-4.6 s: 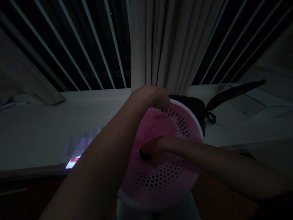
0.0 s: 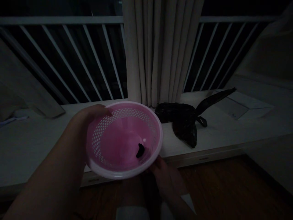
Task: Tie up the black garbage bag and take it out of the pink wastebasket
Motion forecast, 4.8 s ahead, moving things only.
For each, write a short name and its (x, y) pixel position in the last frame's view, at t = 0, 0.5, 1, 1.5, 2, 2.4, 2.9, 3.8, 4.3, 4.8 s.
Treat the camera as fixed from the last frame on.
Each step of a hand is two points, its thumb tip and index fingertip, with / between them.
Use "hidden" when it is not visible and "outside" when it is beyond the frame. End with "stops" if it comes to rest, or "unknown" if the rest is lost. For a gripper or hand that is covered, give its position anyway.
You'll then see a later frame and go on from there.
right hand: (149, 161)/(148, 153) (155, 152)/(153, 146) (153, 151)/(153, 148) (151, 152)/(152, 150) (152, 152)/(152, 150) (153, 151)/(151, 150) (152, 153)/(151, 151) (154, 154)/(151, 152) (152, 151)/(149, 152) (150, 151)/(147, 155)

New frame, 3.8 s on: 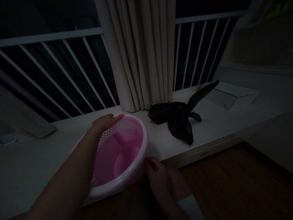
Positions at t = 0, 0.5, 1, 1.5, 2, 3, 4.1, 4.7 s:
pink plastic wastebasket: (113, 156) (113, 157) (113, 157) (113, 155) (113, 155) (120, 163) (123, 162) (131, 154)
left hand: (122, 115)/(113, 117) (121, 116)/(112, 117) (121, 116)/(113, 117) (122, 116)/(113, 118) (122, 115)/(113, 117) (127, 115)/(115, 120) (126, 127)/(126, 123) (129, 118)/(129, 116)
right hand: (144, 163)/(142, 160) (143, 160)/(140, 161) (140, 161)/(138, 165) (146, 168)/(143, 164) (146, 162)/(143, 161) (169, 180)/(157, 179) (145, 176)/(144, 178) (141, 171)/(138, 171)

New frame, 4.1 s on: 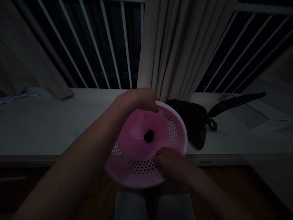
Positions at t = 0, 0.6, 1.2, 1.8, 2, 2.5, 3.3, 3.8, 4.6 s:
pink plastic wastebasket: (146, 144) (151, 139) (151, 138) (150, 140) (150, 141) (150, 142) (149, 142) stops
small black plastic wad: (149, 136) (147, 135) (145, 134) (143, 136) stops
left hand: (158, 112)/(155, 107) (160, 104)/(157, 101) (162, 106)/(159, 103) (165, 107)/(162, 104) (163, 108)/(161, 106) (163, 110)/(160, 106) (166, 108)/(162, 106) (166, 106)/(164, 105) (162, 110)/(160, 107)
right hand: (161, 164)/(158, 165) (156, 158)/(152, 157) (155, 157)/(150, 157) (158, 155)/(153, 157) (160, 155)/(157, 157) (158, 157)/(156, 160) (166, 147)/(165, 151) (159, 155)/(158, 159) (155, 154)/(156, 156)

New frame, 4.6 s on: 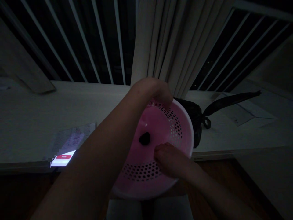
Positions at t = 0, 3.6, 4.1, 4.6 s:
pink plastic wastebasket: (151, 147) (152, 144) (149, 147) (145, 145)
small black plastic wad: (145, 139) (148, 138) (151, 138) (151, 138)
left hand: (169, 110)/(164, 106) (163, 105)/(157, 100) (158, 104)/(152, 102) (147, 100)/(141, 102)

